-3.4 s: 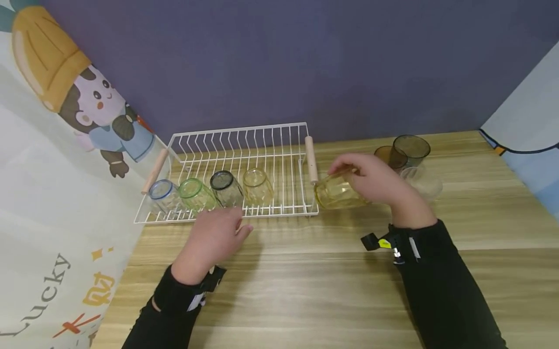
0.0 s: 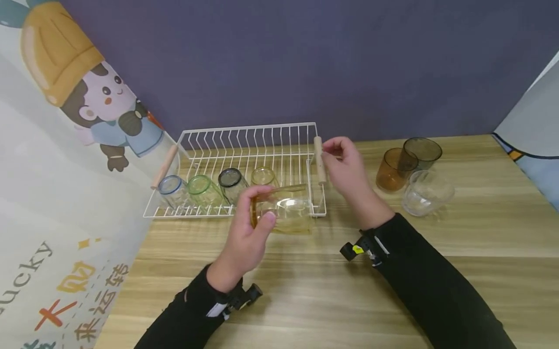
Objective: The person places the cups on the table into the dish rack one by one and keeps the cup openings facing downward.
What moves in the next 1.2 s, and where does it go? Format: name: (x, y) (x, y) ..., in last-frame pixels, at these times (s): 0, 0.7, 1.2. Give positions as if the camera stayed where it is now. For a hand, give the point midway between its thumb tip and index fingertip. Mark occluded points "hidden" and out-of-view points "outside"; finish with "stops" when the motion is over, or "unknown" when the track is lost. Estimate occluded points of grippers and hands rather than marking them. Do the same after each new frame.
tall yellow glass: (284, 208) (261, 197) (208, 146)
left hand: (275, 200) (253, 189) (200, 136)
right hand: (327, 149) (317, 153) (316, 155)

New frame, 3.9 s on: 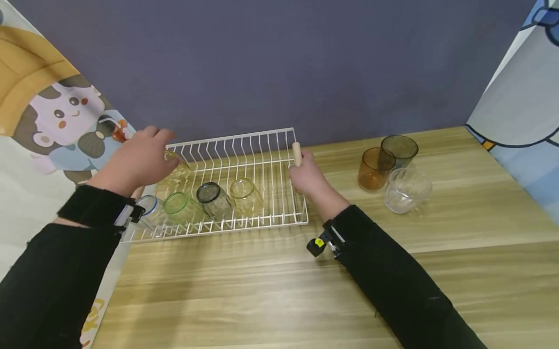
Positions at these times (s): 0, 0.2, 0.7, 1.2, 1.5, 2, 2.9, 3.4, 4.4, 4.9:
left hand: (176, 148) (173, 160) (191, 224) (232, 241) stops
right hand: (299, 159) (299, 159) (299, 159) (300, 159) (300, 159) (299, 159) (299, 158) (330, 138) (359, 167) (360, 170)

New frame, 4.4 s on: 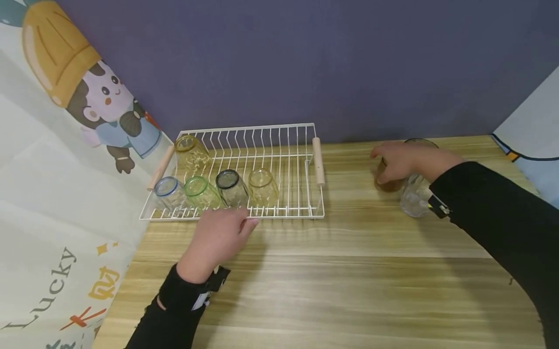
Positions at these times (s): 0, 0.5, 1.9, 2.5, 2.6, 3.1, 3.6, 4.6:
amber glass: (389, 174) (390, 179) (367, 169) (348, 174) (345, 177) (336, 174) (324, 183) (302, 195)
left hand: (249, 228) (250, 229) (251, 231) (250, 232) (250, 232) (251, 230) (250, 224) (283, 191)
right hand: (377, 168) (378, 170) (370, 152) (354, 154) (353, 156) (348, 157) (336, 167) (314, 177)

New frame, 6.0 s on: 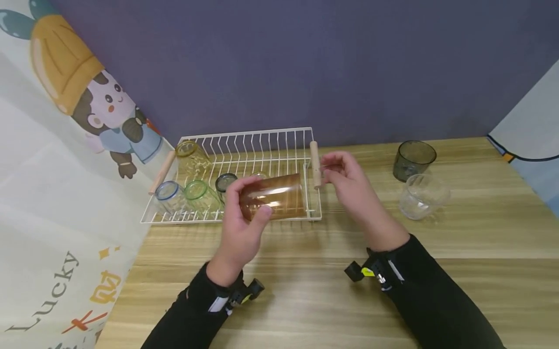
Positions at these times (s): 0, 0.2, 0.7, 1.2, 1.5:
amber glass: (273, 198) (272, 197) (271, 197) (267, 193) (261, 193)
left hand: (265, 192) (263, 192) (263, 191) (259, 188) (254, 186)
right hand: (327, 165) (328, 161) (317, 154) (310, 153) (309, 155)

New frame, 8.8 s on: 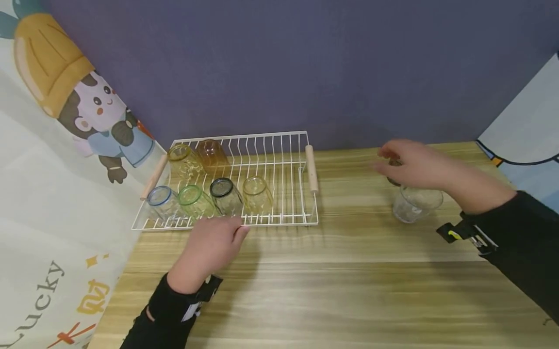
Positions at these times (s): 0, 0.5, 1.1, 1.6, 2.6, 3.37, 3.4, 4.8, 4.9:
clear glass mug: (416, 202) (416, 202) (416, 202) (415, 202) (405, 203) (376, 182) (375, 182) (319, 191) (316, 193)
right hand: (378, 162) (393, 179) (402, 187) (402, 192) (405, 188) (377, 160) (376, 159) (330, 177) (327, 179)

